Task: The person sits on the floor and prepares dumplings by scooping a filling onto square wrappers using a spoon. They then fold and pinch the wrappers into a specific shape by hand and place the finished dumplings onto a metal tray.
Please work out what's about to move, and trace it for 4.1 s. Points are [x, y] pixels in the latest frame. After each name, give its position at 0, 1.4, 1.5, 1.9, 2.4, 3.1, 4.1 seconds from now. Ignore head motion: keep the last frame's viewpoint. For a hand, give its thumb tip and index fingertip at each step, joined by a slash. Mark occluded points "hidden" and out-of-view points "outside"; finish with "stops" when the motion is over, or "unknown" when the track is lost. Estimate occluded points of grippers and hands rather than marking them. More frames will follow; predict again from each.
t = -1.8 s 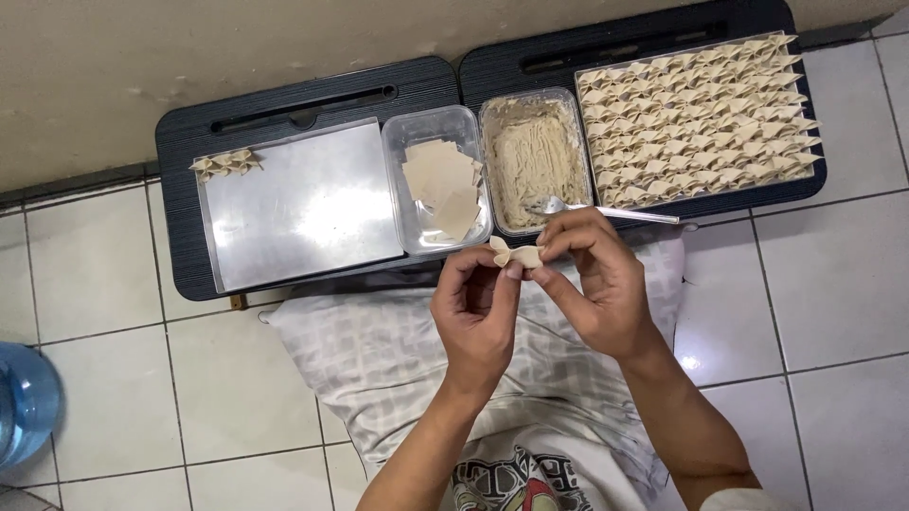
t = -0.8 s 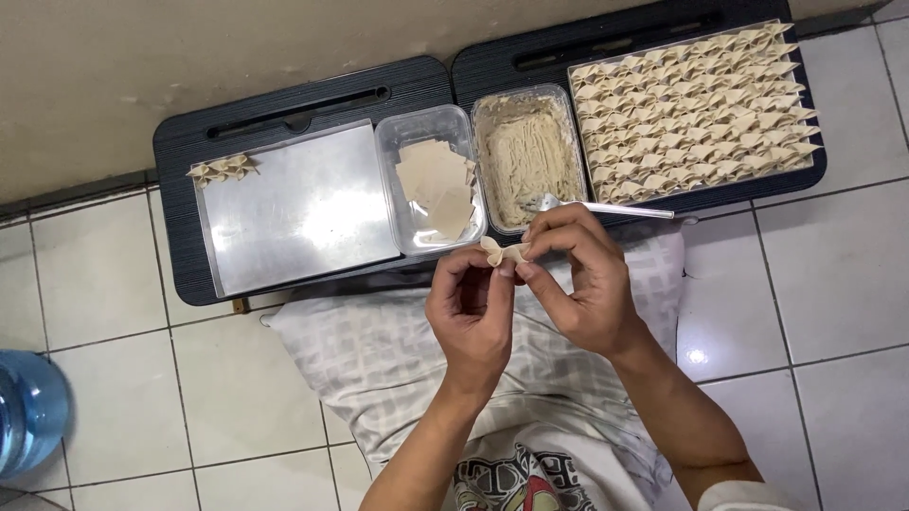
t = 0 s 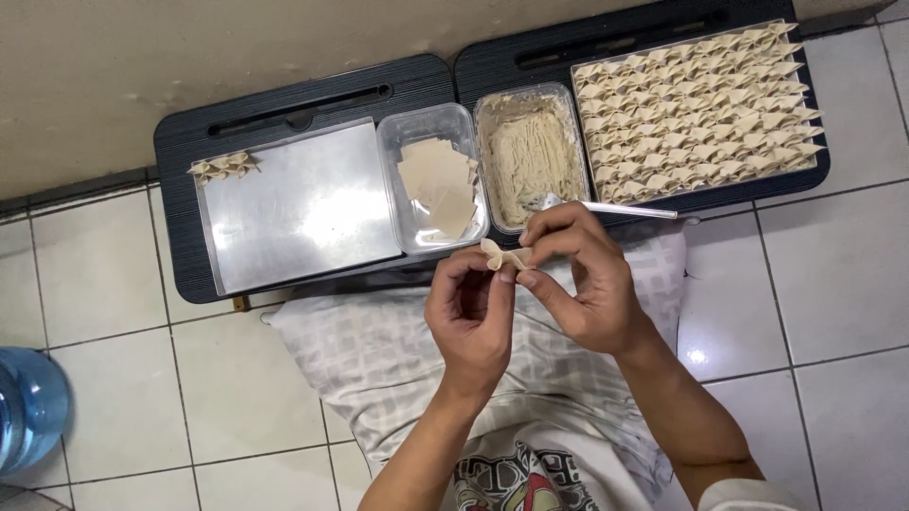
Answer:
pale folded dumpling: [504, 257] [504, 270] [503, 272] [502, 277] [498, 278] [499, 275] [524, 254]
left hand: [511, 269]/[497, 272] [508, 278]/[496, 281] [511, 277]/[498, 279] [509, 283]/[491, 286] [505, 285]/[487, 287] [504, 281]/[491, 284] [522, 262]/[508, 259]
right hand: [518, 271]/[522, 263] [523, 278]/[516, 276] [523, 282]/[516, 280] [521, 289]/[518, 266] [524, 290]/[524, 277] [525, 289]/[512, 287] [547, 271]/[546, 264]

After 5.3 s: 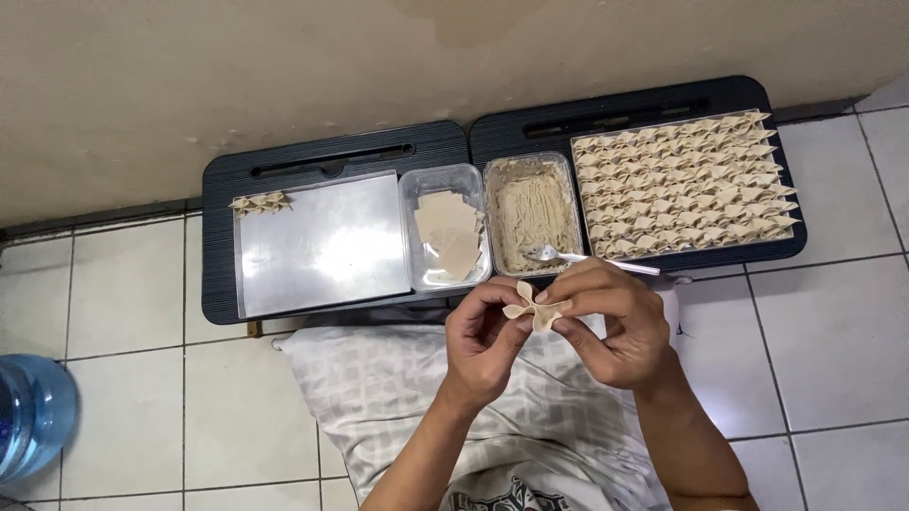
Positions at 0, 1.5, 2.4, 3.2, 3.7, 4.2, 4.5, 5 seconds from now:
pale folded dumpling: [535, 308] [539, 321] [540, 323] [533, 333] [532, 335] [533, 334] [533, 334] [522, 328]
left hand: [534, 319]/[524, 312] [528, 320]/[532, 317] [531, 321]/[530, 318] [519, 326]/[524, 326] [525, 327]/[525, 327] [525, 327]/[526, 325] [525, 328]/[525, 326] [513, 317]/[521, 313]
right hand: [552, 317]/[556, 312] [547, 322]/[561, 299] [549, 321]/[562, 298] [537, 327]/[549, 314] [540, 330]/[548, 319] [542, 325]/[551, 319] [542, 324]/[550, 318] [561, 332]/[537, 300]

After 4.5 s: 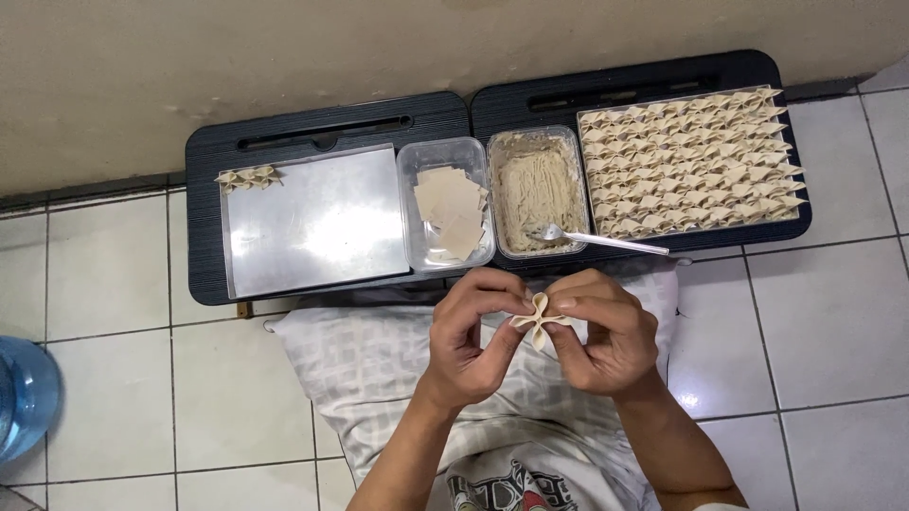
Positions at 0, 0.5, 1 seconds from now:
pale folded dumpling: [540, 319] [529, 313] [486, 294]
left hand: [532, 314]/[532, 311] [520, 302]/[528, 298] [468, 293]/[471, 267]
right hand: [548, 309]/[559, 303] [570, 317]/[543, 284] [505, 283]/[503, 283]

